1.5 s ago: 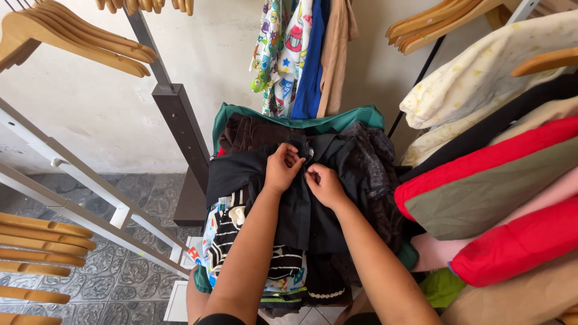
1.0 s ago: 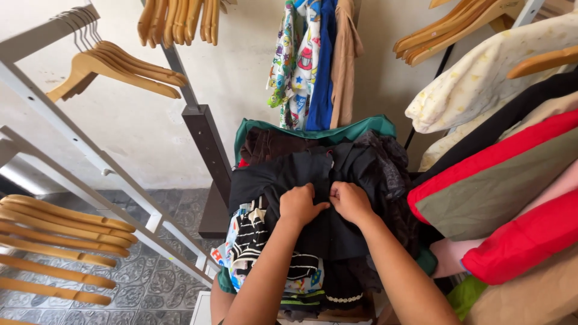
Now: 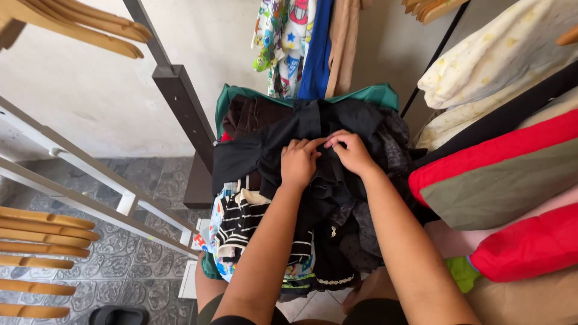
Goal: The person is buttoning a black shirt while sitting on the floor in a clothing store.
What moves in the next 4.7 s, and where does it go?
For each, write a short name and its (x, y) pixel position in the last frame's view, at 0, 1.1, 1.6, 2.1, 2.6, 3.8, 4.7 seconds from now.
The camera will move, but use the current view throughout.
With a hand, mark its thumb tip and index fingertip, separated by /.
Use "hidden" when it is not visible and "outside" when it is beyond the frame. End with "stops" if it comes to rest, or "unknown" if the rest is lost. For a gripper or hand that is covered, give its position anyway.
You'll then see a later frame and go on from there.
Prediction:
left hand: (319, 155)/(322, 146) (319, 155)/(318, 149) (316, 154)/(317, 155) (320, 152)/(320, 152) (315, 150)/(314, 152) (317, 150)/(316, 153) (306, 144)/(308, 144)
right hand: (334, 146)/(327, 146) (328, 150)/(328, 149) (328, 150)/(328, 147) (326, 154)/(329, 154) (328, 154)/(330, 154) (326, 155)/(331, 154) (323, 158)/(329, 158)

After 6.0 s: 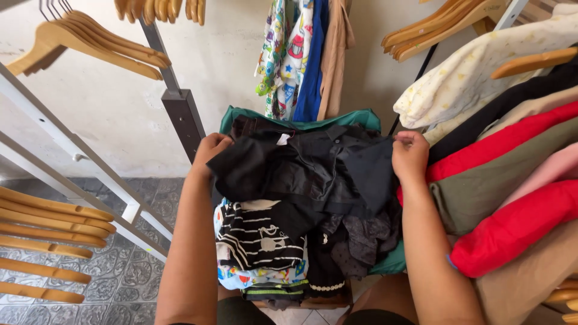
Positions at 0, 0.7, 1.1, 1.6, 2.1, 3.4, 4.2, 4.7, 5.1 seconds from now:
black button-up shirt: (305, 172) (309, 172) (310, 167) (290, 176) (290, 179) (297, 181) (304, 173) (301, 177) (300, 177)
left hand: (229, 137)/(231, 139) (269, 123)/(256, 125) (235, 123)/(227, 123) (245, 124)/(237, 130) (221, 126)/(219, 118) (228, 124)/(226, 130) (277, 169)/(260, 154) (268, 165)/(266, 181) (260, 155)/(244, 144)
right hand: (396, 144)/(396, 135) (357, 139)/(355, 135) (385, 116)/(366, 115) (306, 163)/(326, 136) (326, 149)/(316, 137) (366, 118)/(363, 111) (339, 153)/(360, 141) (336, 160)/(342, 152) (337, 160)/(348, 148)

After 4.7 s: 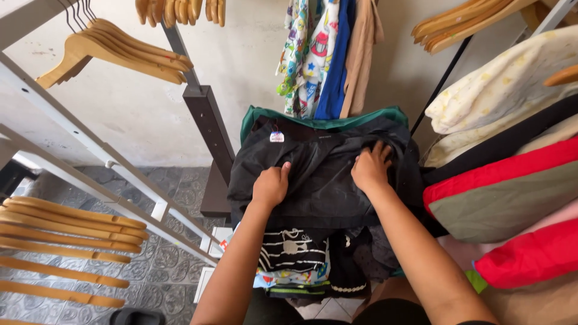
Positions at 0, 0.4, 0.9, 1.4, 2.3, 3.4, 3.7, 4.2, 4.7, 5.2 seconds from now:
small wooden hanger: (221, 13) (221, 13) (221, 13) (221, 13) (221, 13) (221, 13) (221, 13) (221, 13) (221, 13) outside
left hand: (288, 165)/(285, 181) (280, 156)/(263, 144) (289, 150)/(277, 135) (285, 153)/(272, 136) (283, 155)/(274, 138) (282, 156)/(274, 139) (283, 158)/(274, 140) (287, 157)/(280, 146) (223, 76)/(214, 42) (214, 61)/(223, 25)
right hand: (358, 159)/(364, 150) (359, 159)/(371, 146) (351, 150)/(355, 138) (339, 162)/(342, 146) (340, 161)/(343, 147) (340, 160)/(343, 147) (340, 160)/(344, 147) (340, 150)/(344, 137) (268, 66)/(269, 47) (221, 7)/(223, 17)

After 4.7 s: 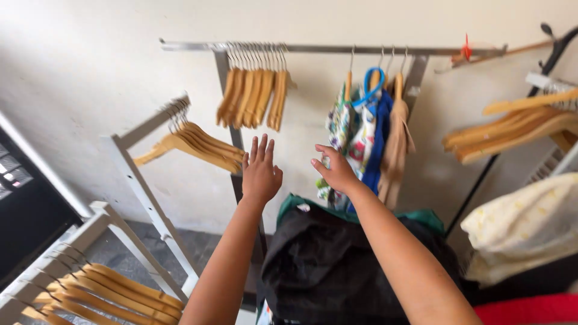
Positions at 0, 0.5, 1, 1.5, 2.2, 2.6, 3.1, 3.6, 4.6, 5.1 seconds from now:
black button-up shirt: (343, 266) (343, 266) (343, 266) (343, 266) (343, 266) (355, 274) (356, 276) (353, 277) (359, 277) (350, 280)
small wooden hanger: (282, 95) (280, 93) (300, 84) (320, 96) (368, 242) (368, 237) (366, 230) (362, 230) (355, 231) (355, 231)
left hand: (275, 169)/(272, 142) (268, 154)/(280, 128) (266, 158)/(275, 132) (297, 158)/(289, 122) (349, 256)/(341, 250) (297, 225)/(282, 220) (315, 225)/(307, 225) (316, 236)/(315, 220) (326, 242)/(317, 237) (336, 235)/(326, 233)
right hand: (312, 162)/(315, 147) (280, 115)/(279, 120) (305, 106)/(305, 113) (357, 125)/(353, 137) (382, 256)/(391, 263) (382, 251)/(393, 264) (377, 246)/(387, 258) (368, 248)/(373, 253) (425, 245)/(433, 240) (377, 264)/(367, 251)

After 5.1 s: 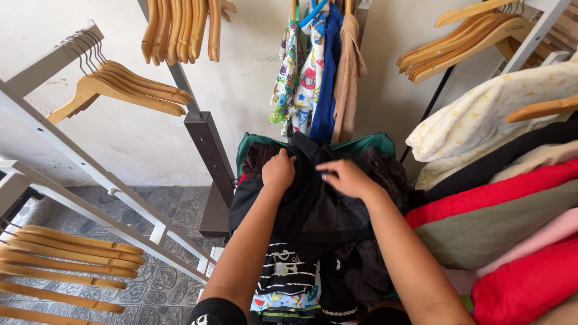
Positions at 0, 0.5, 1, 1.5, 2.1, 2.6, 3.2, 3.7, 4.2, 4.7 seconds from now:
black button-up shirt: (312, 199) (310, 194) (312, 180) (308, 179) (303, 178) (303, 175) (300, 179) (300, 179) (300, 178) (295, 174)
left hand: (294, 158)/(285, 159) (298, 151)/(302, 142) (306, 165)/(306, 157) (307, 161)/(311, 156) (303, 162)/(305, 161) (302, 158)/(302, 158) (313, 164)/(312, 161) (307, 165)/(302, 169) (309, 164)/(299, 170) (305, 159)/(297, 167)
right hand: (329, 177)/(320, 167) (326, 157)/(318, 147) (322, 161)/(320, 155) (326, 162)/(323, 159) (318, 167)/(317, 161) (318, 165)/(325, 165) (320, 167)/(322, 162) (317, 166)/(323, 164) (317, 163)/(319, 159) (311, 155)/(308, 152)

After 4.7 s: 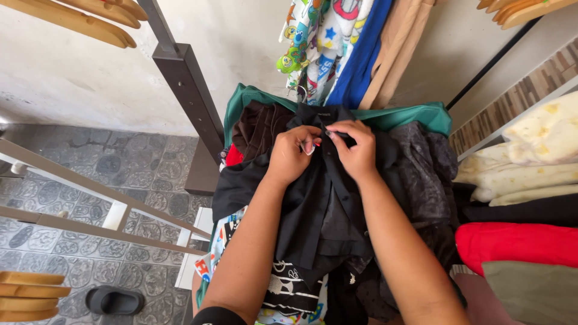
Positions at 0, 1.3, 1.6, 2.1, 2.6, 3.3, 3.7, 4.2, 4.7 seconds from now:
left hand: (322, 140)/(309, 153) (322, 143)/(309, 155) (319, 136)/(308, 150) (328, 142)/(311, 154) (323, 143)/(308, 153) (319, 147)/(315, 144) (322, 143)/(316, 140) stops

